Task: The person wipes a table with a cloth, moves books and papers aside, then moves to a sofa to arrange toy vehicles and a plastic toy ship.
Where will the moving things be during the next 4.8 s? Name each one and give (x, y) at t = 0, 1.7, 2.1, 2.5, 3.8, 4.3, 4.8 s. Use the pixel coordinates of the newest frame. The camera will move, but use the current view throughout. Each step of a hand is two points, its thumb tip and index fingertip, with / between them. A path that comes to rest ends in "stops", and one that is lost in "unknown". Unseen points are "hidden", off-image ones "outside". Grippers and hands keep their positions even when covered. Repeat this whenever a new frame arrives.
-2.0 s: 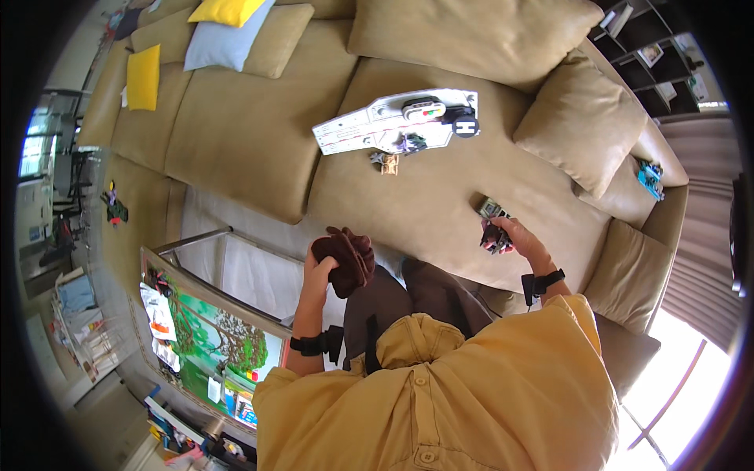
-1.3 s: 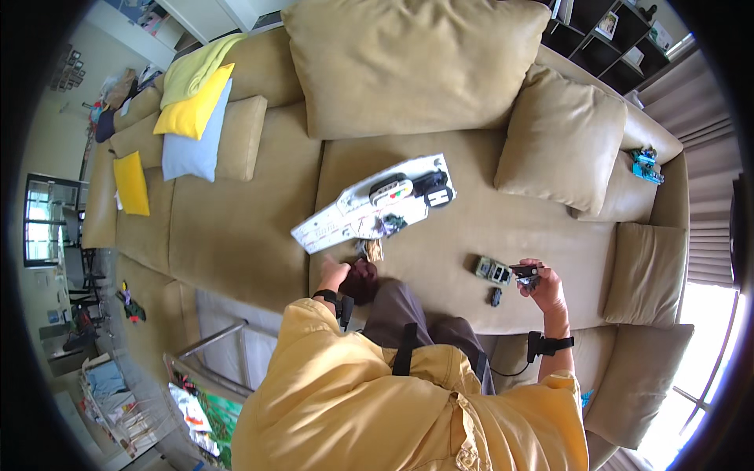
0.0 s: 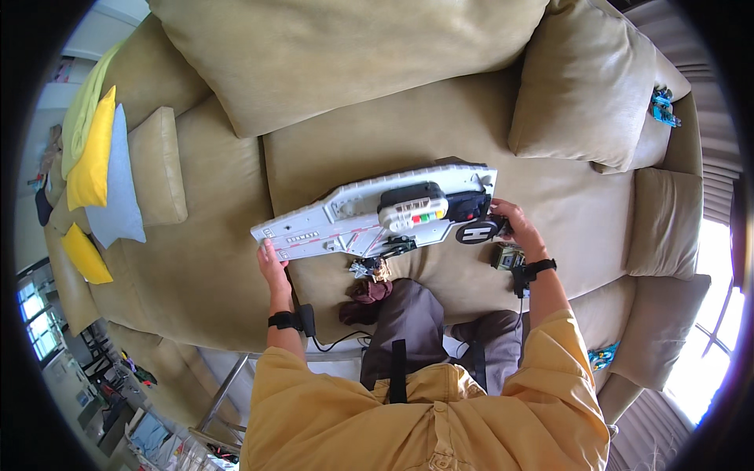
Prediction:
grey toy aircraft carrier: (379, 215) (392, 153) stops
black toy jet: (500, 224) (536, 177) (483, 211) (458, 185) (445, 156) (447, 158) (448, 152)
pink toy jet: hidden (541, 183) (485, 199) (455, 163) (453, 169) (455, 171) (458, 173)
purple toy jet: (374, 242) (374, 242) (374, 242) (373, 239) (399, 164) stops
light grey toy jet: (359, 268) (359, 268) (359, 268) (359, 268) (359, 268) (375, 265) (363, 272)
left hand: (265, 240)/(269, 240) (300, 182)/(316, 185) (370, 250)/(363, 231) (373, 248)/(368, 232) (385, 270)/(352, 253) (379, 272)/(360, 260) (370, 276)/(353, 264)
right hand: (499, 208)/(488, 203) (545, 163)/(533, 163) (491, 198)/(481, 192) (462, 166)/(467, 163) (466, 168)/(452, 145) (459, 179)/(465, 161) (469, 177)/(467, 171)

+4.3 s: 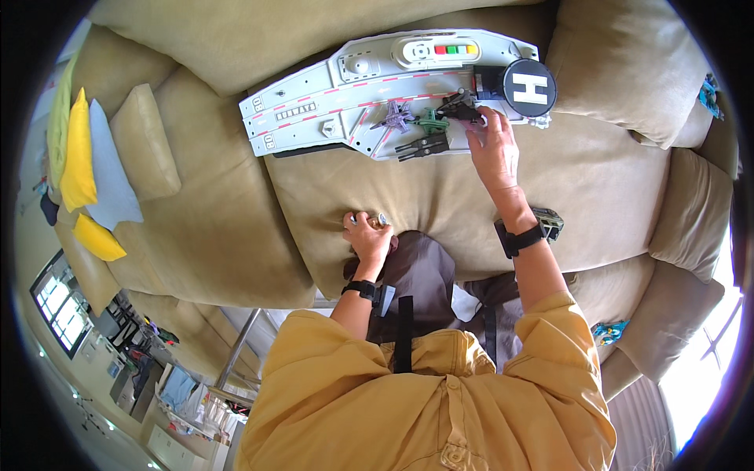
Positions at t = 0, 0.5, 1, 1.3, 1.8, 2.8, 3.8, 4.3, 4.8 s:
light grey toy jet: (379, 220) (367, 227) (340, 166) (348, 96) (349, 111) (359, 97) stops
tan toy tank: (373, 223) (373, 228) (352, 168) (359, 89) (306, 104) (297, 97) stops
olive green toy truck: (544, 224) (544, 224) (544, 224) (544, 224) (544, 224) (544, 224) (523, 222) (520, 227) (460, 163)
small dark green toy vehicle: (538, 250) (538, 250) (538, 250) (538, 250) (538, 250) (538, 250) (533, 244) (531, 241) (536, 207)
left hand: (385, 226)/(364, 213) (376, 230)/(357, 217) (349, 167)/(332, 147) (348, 85)/(340, 91) (287, 93)/(289, 109) (358, 101)/(359, 88) (341, 111)/(363, 73) (490, 235)/(515, 211) (439, 194)/(421, 146)
right hand: (473, 132)/(481, 111) (485, 129)/(484, 121) (496, 142)/(496, 135) (486, 152)/(484, 144) (490, 161)/(488, 153) (548, 222)/(547, 217) (518, 221)/(542, 212) (522, 246)/(537, 242) (540, 216)/(541, 207)

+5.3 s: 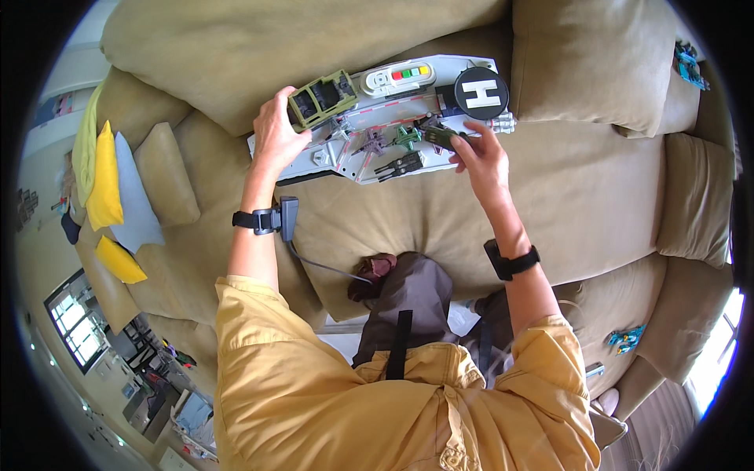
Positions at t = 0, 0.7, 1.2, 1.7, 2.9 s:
olive green toy truck: (322, 100) (255, 121) (291, 183) (306, 167) (294, 166)
small dark green toy vehicle: (442, 137) (412, 110) (399, 112) stops
left hand: (306, 128)/(292, 86) (257, 150)/(221, 121) (275, 204)/(261, 169) (288, 188)/(273, 154) (361, 266)/(343, 263)
right hand: (454, 140)/(460, 130) (430, 117)/(431, 100) (407, 152)/(402, 141) (420, 167)/(417, 159) (492, 195)/(491, 188)

